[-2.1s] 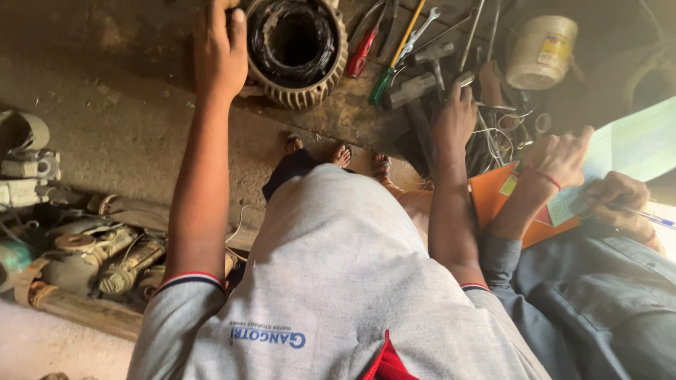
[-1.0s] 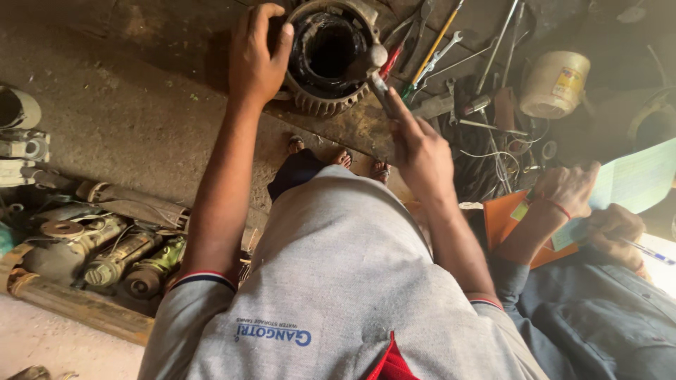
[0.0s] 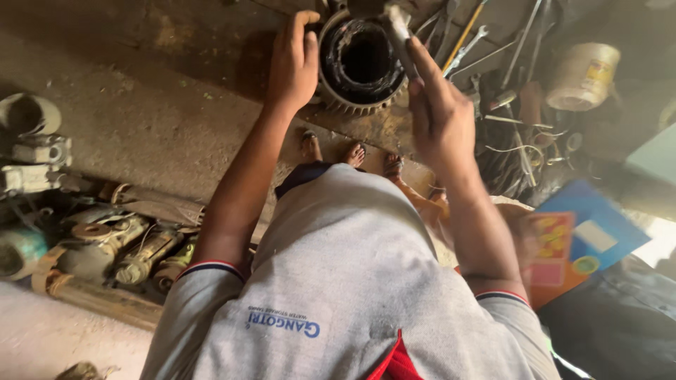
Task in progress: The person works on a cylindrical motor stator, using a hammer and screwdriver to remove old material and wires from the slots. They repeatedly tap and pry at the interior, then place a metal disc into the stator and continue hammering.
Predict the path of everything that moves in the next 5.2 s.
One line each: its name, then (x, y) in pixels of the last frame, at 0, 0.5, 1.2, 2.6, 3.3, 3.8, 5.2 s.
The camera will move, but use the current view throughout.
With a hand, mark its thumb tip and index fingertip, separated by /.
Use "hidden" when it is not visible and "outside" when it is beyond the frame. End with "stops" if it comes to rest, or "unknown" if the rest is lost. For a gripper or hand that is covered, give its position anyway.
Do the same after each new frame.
hammer with steel handle: (401, 44) (404, 97) (451, 101) (468, 72) (469, 87) stops
left hand: (311, 32)/(312, 15) (313, 33)/(316, 13) (324, 39)/(332, 26) (311, 33)/(313, 17) (296, 23)/(292, 8) (296, 23)/(293, 13) (303, 25)/(302, 13)
right hand: (409, 90)/(414, 50) (405, 130)/(408, 94) (441, 129)/(456, 100) (463, 106)/(476, 81) (421, 102)/(428, 88) (421, 103)/(427, 92) (422, 104)/(428, 94)

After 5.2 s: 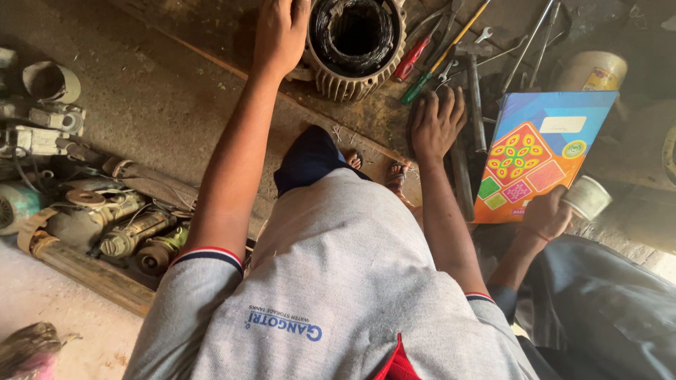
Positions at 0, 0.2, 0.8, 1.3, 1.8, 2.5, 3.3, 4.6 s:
left hand: outside outside outside (339, 34)/(337, 23) (352, 43)/(344, 44) (345, 81)/(337, 48) (339, 75)/(330, 38) (335, 83)/(326, 46)
right hand: (423, 101)/(430, 93) (423, 100)/(430, 92) (424, 100)/(431, 91) (424, 98)/(431, 90) (425, 96)/(432, 88) (423, 96)/(431, 88) (421, 95)/(430, 88) (469, 96)/(477, 89)

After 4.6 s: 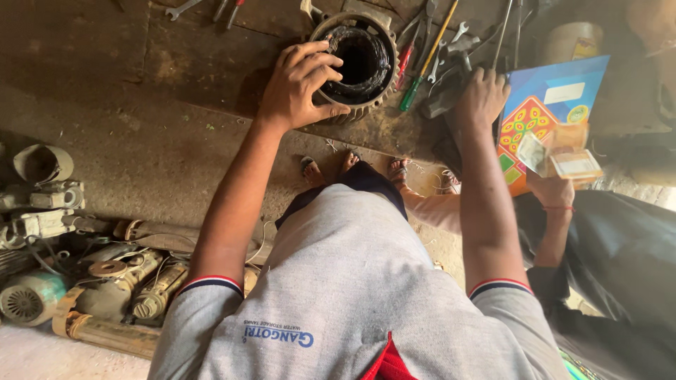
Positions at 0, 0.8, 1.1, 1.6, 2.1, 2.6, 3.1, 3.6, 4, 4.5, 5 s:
hammer with steel handle: (469, 70) (414, 94) (437, 40) (357, 34) (370, 38) (338, 81) (410, 95) (418, 62) (413, 41) (469, 14) (465, 62)
left hand: (350, 112)/(332, 80) (346, 113)/(329, 87) (347, 117)/(335, 86) (345, 116)/(332, 84) (347, 119)/(313, 81) (342, 112)/(305, 73) (344, 109)/(328, 77) (346, 103)/(328, 80) (340, 89)/(329, 83) (328, 77)/(321, 64) (363, 81)/(341, 83)
right hand: (470, 86)/(475, 77) (413, 114)/(414, 82) (436, 74)/(440, 41) (382, 60)/(381, 23) (368, 68)/(371, 28) (364, 116)/(358, 81) (412, 124)/(418, 90) (431, 100)/(437, 61) (421, 80)/(425, 43) (456, 62)/(476, 20) (471, 92)/(467, 53)

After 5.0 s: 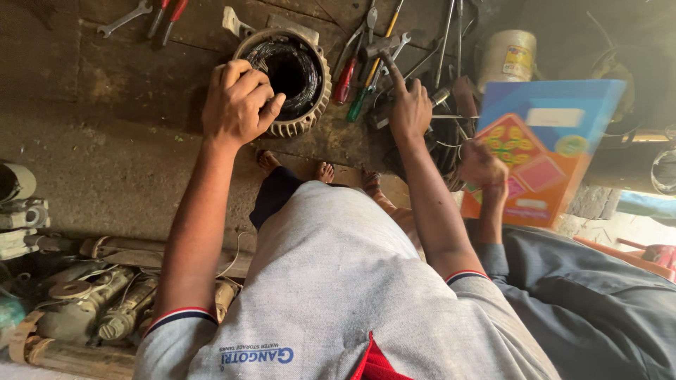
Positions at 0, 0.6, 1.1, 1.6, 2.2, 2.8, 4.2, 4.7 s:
left hand: (286, 93)/(266, 96) (285, 89)/(265, 91) (217, 48)/(201, 33) (243, 61)/(235, 49) (257, 52)/(250, 34) (271, 59)/(241, 19) (290, 94)/(282, 93) (295, 97)/(288, 99)
right hand: (405, 100)/(396, 63) (404, 98)/(398, 66) (398, 96)/(391, 67) (398, 98)/(391, 68) (399, 101)/(392, 70) (399, 99)/(391, 68) (389, 96)/(395, 82) (393, 99)/(400, 89)

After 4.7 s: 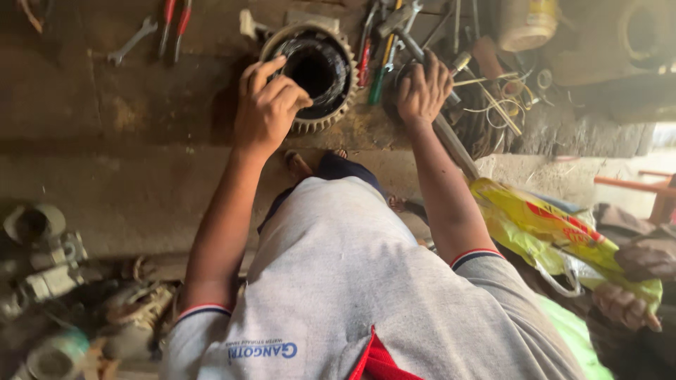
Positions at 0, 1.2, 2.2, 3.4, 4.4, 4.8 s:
left hand: (307, 96)/(300, 99) (349, 80)/(341, 81) (354, 80)/(348, 82) (352, 80)/(342, 79) (348, 81)/(336, 83) (350, 86)/(339, 88)
right hand: (407, 76)/(412, 65) (444, 76)/(456, 65) (437, 73)/(450, 59) (436, 69)/(443, 56) (432, 68)/(438, 57) (437, 66)/(450, 47)

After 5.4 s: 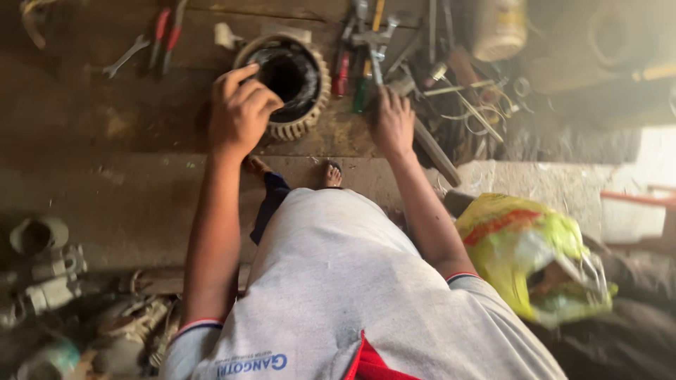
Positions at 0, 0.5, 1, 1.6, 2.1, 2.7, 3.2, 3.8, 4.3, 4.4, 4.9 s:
small rusty motor with shaft and wires: hidden (604, 267) (508, 216) (583, 106) (478, 69) (348, 113) (358, 124) (369, 129) (376, 136) (378, 134) (424, 21)
left hand: (276, 101)/(272, 103) (293, 78)/(291, 79) (275, 85)/(269, 87) (285, 102)/(279, 108) (308, 114)/(295, 99) (326, 146)/(320, 100) (350, 158)/(330, 98) (371, 180)/(333, 93) (372, 192)/(350, 102) (373, 197)/(353, 96) (301, 148)/(296, 97)
right hand: (371, 112)/(382, 83) (501, 120)/(517, 98) (511, 177)/(543, 175) (617, 83)/outside (448, 81)/(536, 54) (402, 169)/(444, 108) (427, 111)/(425, 105) (433, 116)/(424, 115) (438, 131)/(415, 111) (451, 124)/(427, 119) (509, 6)/outside

